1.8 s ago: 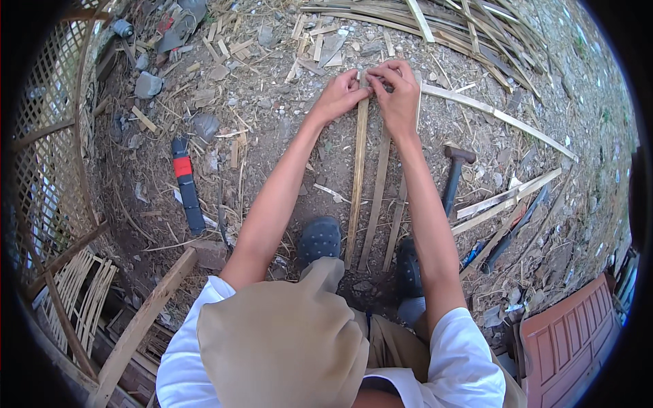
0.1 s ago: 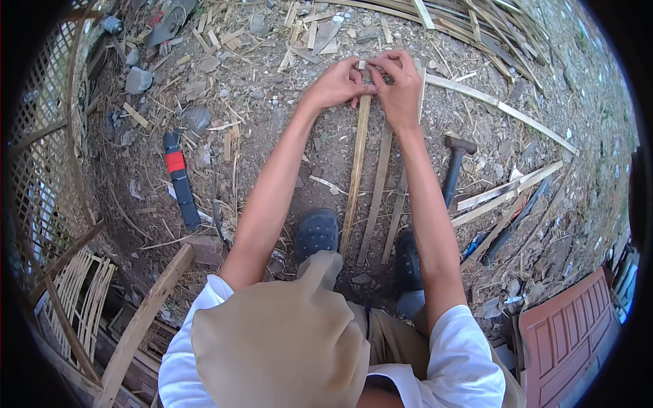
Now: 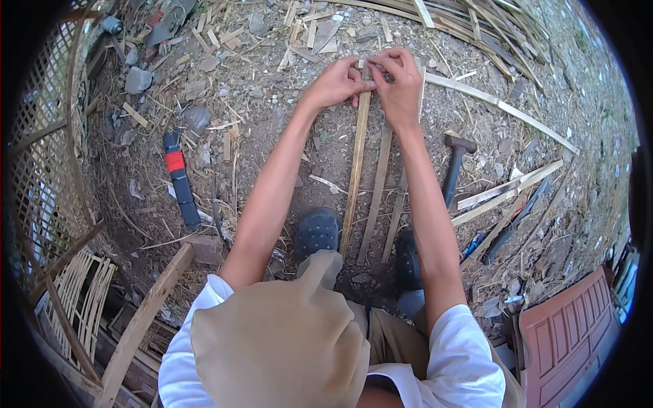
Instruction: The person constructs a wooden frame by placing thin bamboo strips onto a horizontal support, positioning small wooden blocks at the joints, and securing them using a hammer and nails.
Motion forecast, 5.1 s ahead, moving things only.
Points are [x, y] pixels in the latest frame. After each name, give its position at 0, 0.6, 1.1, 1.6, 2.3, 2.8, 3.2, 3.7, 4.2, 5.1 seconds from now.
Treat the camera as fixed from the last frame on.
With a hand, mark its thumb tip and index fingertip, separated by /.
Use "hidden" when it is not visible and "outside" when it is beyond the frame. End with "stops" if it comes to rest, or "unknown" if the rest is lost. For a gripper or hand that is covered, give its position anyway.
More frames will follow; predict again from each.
left hand: [376, 86]/[366, 69] [374, 86]/[364, 69] [364, 72]/[359, 61] [367, 78]/[359, 57] [366, 74]/[362, 57] [366, 64]/[365, 56] [366, 64]/[366, 59] [366, 65]/[366, 62] [367, 61]/[366, 56] [367, 62]/[366, 56]
right hand: [373, 68]/[371, 58] [371, 66]/[374, 52] [370, 68]/[373, 54] [371, 67]/[377, 54] [370, 65]/[373, 51] [371, 67]/[377, 48] [371, 67]/[380, 44] [436, 114]/[445, 102] [425, 144]/[434, 141] [355, 117]/[365, 96]

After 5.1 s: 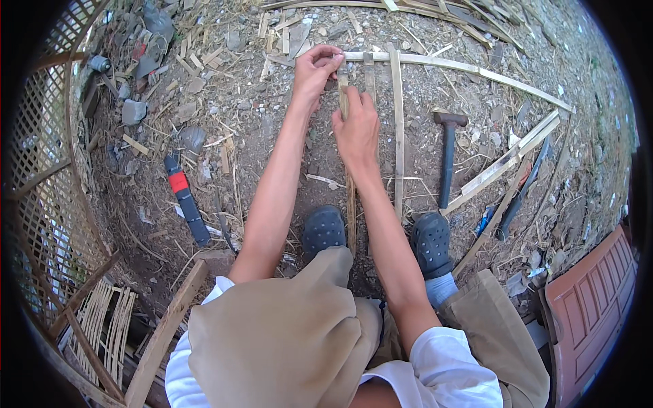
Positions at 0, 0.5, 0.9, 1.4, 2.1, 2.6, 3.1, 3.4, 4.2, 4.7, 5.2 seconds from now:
yellowish bamboo strip: [347, 155] [347, 155] [347, 154] [347, 153] [347, 154] [348, 154] [351, 159] [352, 160] [365, 162] stops
left hand: [343, 58]/[341, 52] [343, 61]/[342, 55] [344, 60]/[341, 55] [342, 58]/[339, 53] [343, 59]/[341, 53] [342, 61]/[341, 56] [350, 67]/[348, 61] [350, 68]/[348, 62] [348, 74]/[348, 64] [346, 65]/[344, 56] [337, 64]/[339, 57]
right hand: [341, 112]/[346, 90] [341, 113]/[347, 91] [340, 114]/[347, 91] [339, 112]/[346, 89] [340, 111]/[348, 89] [342, 115]/[347, 94] [349, 121]/[354, 101] [349, 120]/[353, 103] [358, 124]/[357, 102] stops

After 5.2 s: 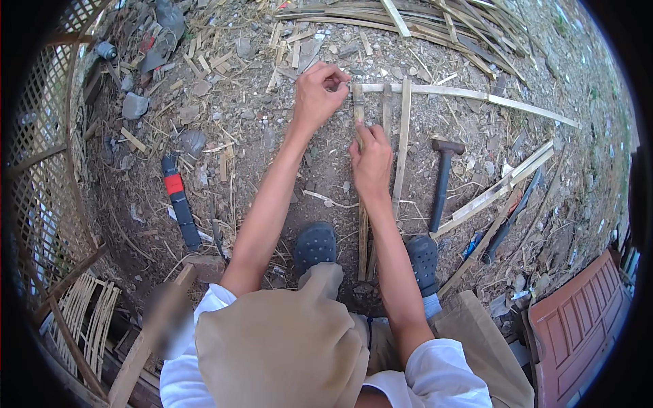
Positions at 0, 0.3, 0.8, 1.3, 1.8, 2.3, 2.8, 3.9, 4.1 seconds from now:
hammer: [443, 177] [443, 177] [443, 177] [443, 177] [444, 175] [423, 138] [380, 118] [377, 110] [379, 109]
left hand: [344, 83]/[347, 76] [351, 84]/[353, 78] [357, 87]/[355, 79] [359, 89]/[351, 79] [361, 87]/[351, 78] [361, 89]/[348, 78] [361, 92]/[347, 77] [357, 90]/[358, 84] [359, 89]/[359, 82]
right hand: [359, 144]/[359, 122] [359, 143]/[360, 122] [360, 141]/[360, 121] [360, 147]/[360, 123] [439, 183]/[456, 181] [413, 145]/[414, 145] [381, 138]/[389, 111] [359, 127]/[372, 128] [360, 127]/[372, 128]

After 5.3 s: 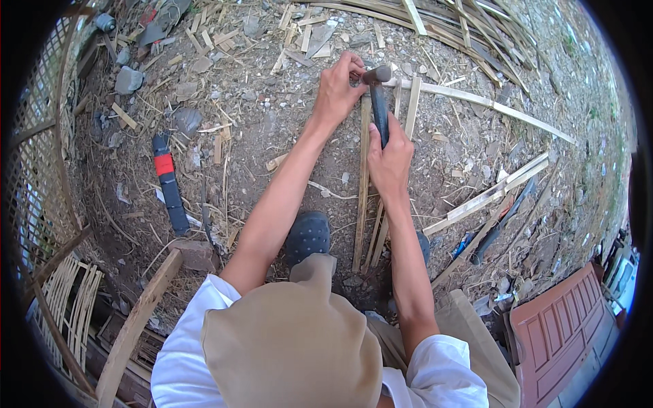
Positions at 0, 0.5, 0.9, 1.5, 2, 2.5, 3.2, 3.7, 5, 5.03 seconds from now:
hammer: [380, 107] [385, 107] [384, 105] [383, 107] [388, 106] [389, 106] [387, 103] [394, 105] [386, 104] [388, 105]
left hand: [368, 81]/[360, 64] [367, 80]/[359, 64] [370, 81]/[360, 68] [363, 84]/[356, 67] [368, 92]/[366, 73] [372, 89]/[369, 72] [374, 90]/[361, 69] [373, 90]/[359, 72] [373, 90]/[354, 78] [373, 90]/[354, 78]
right hand: [377, 125]/[388, 112] [378, 124]/[392, 109] [380, 122]/[394, 108] [381, 125]/[394, 110] [383, 124]/[395, 109] [385, 121]/[396, 108] [384, 122]/[394, 108] [385, 119]/[398, 102] [392, 119]/[402, 107] [391, 120]/[400, 108]

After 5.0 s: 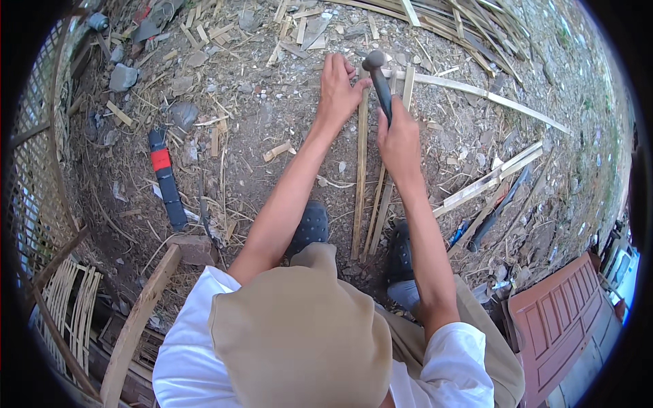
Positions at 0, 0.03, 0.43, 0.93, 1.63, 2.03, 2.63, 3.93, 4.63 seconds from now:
hammer: [383, 93] [385, 93] [392, 83] [383, 93] [391, 86] [391, 88] [390, 84] [375, 91] [445, 139]
left hand: [369, 80]/[350, 68] [368, 80]/[350, 68] [370, 79]/[350, 68] [365, 79]/[350, 69] [371, 80]/[357, 81] [369, 81]/[358, 82] [360, 89]/[356, 87] [359, 90]/[354, 90] [367, 73]/[354, 56]
right hand: [388, 108]/[398, 96] [388, 109]/[396, 97] [389, 100]/[399, 85] [386, 109]/[392, 97] [388, 104]/[396, 96] [393, 108]/[401, 105] [387, 104]/[397, 81] [375, 117]/[384, 97] [443, 153]/[454, 145]

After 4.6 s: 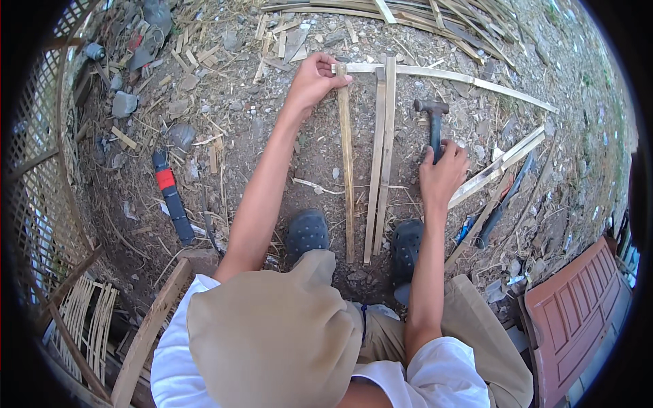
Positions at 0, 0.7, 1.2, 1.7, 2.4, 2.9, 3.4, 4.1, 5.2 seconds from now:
brown bamboo strip: [377, 163] [377, 163] [377, 163] [375, 167] [437, 185] [462, 161] stops
pale tan bamboo strip: [387, 156] [387, 156] [387, 156] [384, 155] [428, 173] [421, 167] [355, 93] [356, 163] [358, 161]
left hand: [350, 78]/[336, 64] [331, 67]/[331, 66] [330, 69]/[329, 69] [327, 64]/[328, 65] [329, 63]/[330, 62] [320, 66]/[321, 66] [324, 68]/[325, 66] [338, 69]/[331, 64] [345, 70]/[335, 61]
right hand: [437, 149]/[447, 140] [333, 150]/[343, 125] [337, 150]/[345, 125] [368, 128]/[388, 110] [442, 143]/[450, 134] [458, 121]/[475, 115] [357, 91]/[359, 86] [340, 85]/[341, 86] [349, 81]/[347, 85]

